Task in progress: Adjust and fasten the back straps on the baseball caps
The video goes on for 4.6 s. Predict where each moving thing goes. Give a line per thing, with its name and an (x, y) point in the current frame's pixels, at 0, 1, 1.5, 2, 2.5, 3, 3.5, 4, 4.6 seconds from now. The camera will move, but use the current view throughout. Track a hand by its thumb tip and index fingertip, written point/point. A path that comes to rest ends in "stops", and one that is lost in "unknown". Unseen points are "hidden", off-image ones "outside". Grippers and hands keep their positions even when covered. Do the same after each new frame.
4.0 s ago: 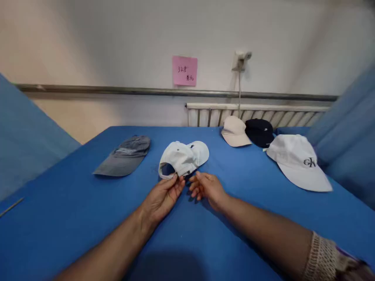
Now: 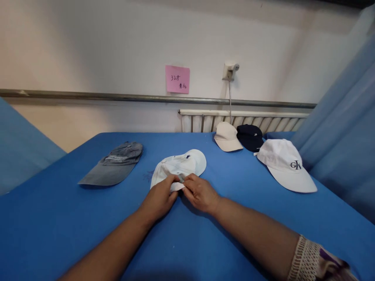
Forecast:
left hand: (178, 190)/(181, 184) (176, 184)/(174, 189) (177, 183)/(173, 189) (175, 186)/(167, 191) (177, 187)/(171, 189) (174, 193)/(177, 188) (175, 192)/(178, 191) (174, 194)/(176, 187) (174, 190)/(176, 191)

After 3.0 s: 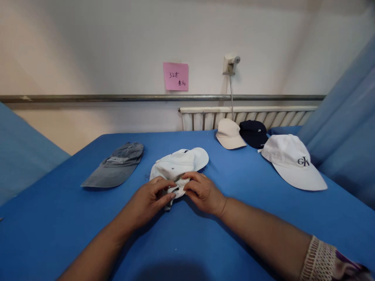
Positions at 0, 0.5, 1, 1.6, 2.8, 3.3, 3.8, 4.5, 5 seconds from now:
left hand: (175, 194)/(178, 189) (177, 193)/(179, 192) (175, 195)/(177, 188) (175, 191)/(178, 192) (180, 190)/(181, 190) (178, 188)/(176, 189) (184, 196)/(183, 191) (181, 190)/(180, 190) (179, 190)/(178, 188)
right hand: (187, 192)/(181, 192) (187, 192)/(182, 192) (186, 191)/(182, 191) (185, 192)/(181, 193) (188, 185)/(187, 187) (184, 198)/(185, 184) (188, 191)/(190, 192) (188, 188)/(189, 191) (190, 186)/(188, 188)

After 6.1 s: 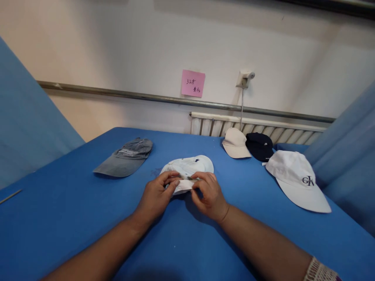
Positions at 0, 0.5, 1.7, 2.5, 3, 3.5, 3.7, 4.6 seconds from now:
pale blue baseball cap: (187, 172) (186, 172) (186, 172) (185, 173) (184, 174) (187, 174) (188, 174) (192, 184)
left hand: (179, 181)/(179, 174) (179, 183)/(181, 178) (181, 185)/(181, 187) (184, 188)/(181, 195) (183, 190)/(183, 190) (179, 197)/(184, 196) (180, 200)/(188, 198) (181, 180)/(181, 177)
right hand: (194, 190)/(192, 190) (192, 188)/(191, 183) (194, 190)/(191, 186) (194, 187)/(191, 189) (190, 193)/(190, 184) (199, 187)/(198, 190) (204, 184)/(200, 189) (205, 190)/(204, 191)

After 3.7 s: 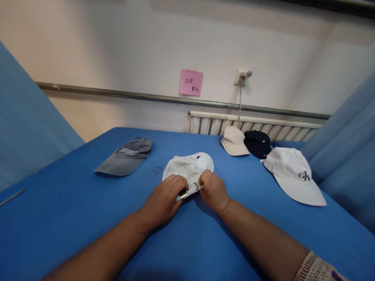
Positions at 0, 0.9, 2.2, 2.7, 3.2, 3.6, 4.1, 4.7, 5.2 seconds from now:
pale blue baseball cap: (187, 171) (192, 181) (195, 181) (185, 196) (185, 199) (186, 198) (187, 204) (186, 209) (185, 214)
left hand: (181, 196)/(188, 194) (182, 176)/(181, 174) (177, 177)/(176, 175) (165, 168)/(164, 168) (172, 181)/(182, 181) (172, 178)/(180, 177) (177, 180)/(180, 179) (178, 187)/(183, 179) (183, 190)/(189, 183)
right hand: (204, 181)/(200, 185) (204, 187)/(204, 187) (214, 176)/(214, 175) (203, 199)/(201, 200) (201, 188)/(198, 178) (206, 189)/(206, 188) (204, 191)/(203, 185) (204, 198)/(202, 197) (200, 196)/(196, 189)

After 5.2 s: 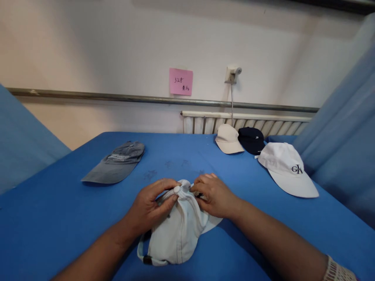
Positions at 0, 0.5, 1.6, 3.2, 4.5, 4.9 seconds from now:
pale blue baseball cap: (179, 221) (183, 213) (193, 182) (217, 163) (263, 167) (261, 167)
left hand: (175, 196)/(181, 188) (170, 189)/(173, 180) (166, 175)/(165, 173) (155, 171)/(156, 171) (166, 178)/(166, 176) (167, 178)/(168, 176)
right hand: (195, 199)/(190, 193) (205, 177)/(205, 181) (215, 169)/(215, 171) (255, 168)/(253, 166) (287, 184)/(286, 179) (282, 183)/(284, 181)

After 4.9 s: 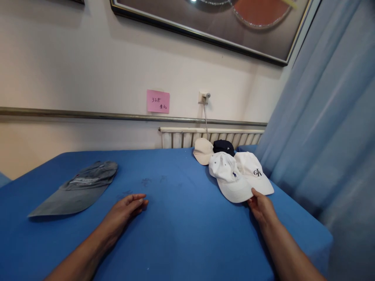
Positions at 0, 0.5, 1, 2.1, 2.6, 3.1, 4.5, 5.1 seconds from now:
gray baseball cap: (81, 187) (81, 187) (81, 187) (81, 187) (88, 185) (122, 177) (175, 204) (165, 198)
left hand: (146, 198)/(146, 197) (149, 200)/(149, 199) (152, 204)/(151, 202) (103, 198)/(72, 187) (59, 198)/(50, 201) (91, 186)/(95, 179) (166, 212)/(169, 206) (153, 199)/(151, 198)
right hand: (250, 188)/(251, 186) (247, 194)/(250, 190) (247, 194)/(250, 188) (176, 224)/(169, 221) (175, 227)/(169, 222) (179, 204)/(179, 198) (191, 190)/(191, 186) (180, 213)/(172, 204)

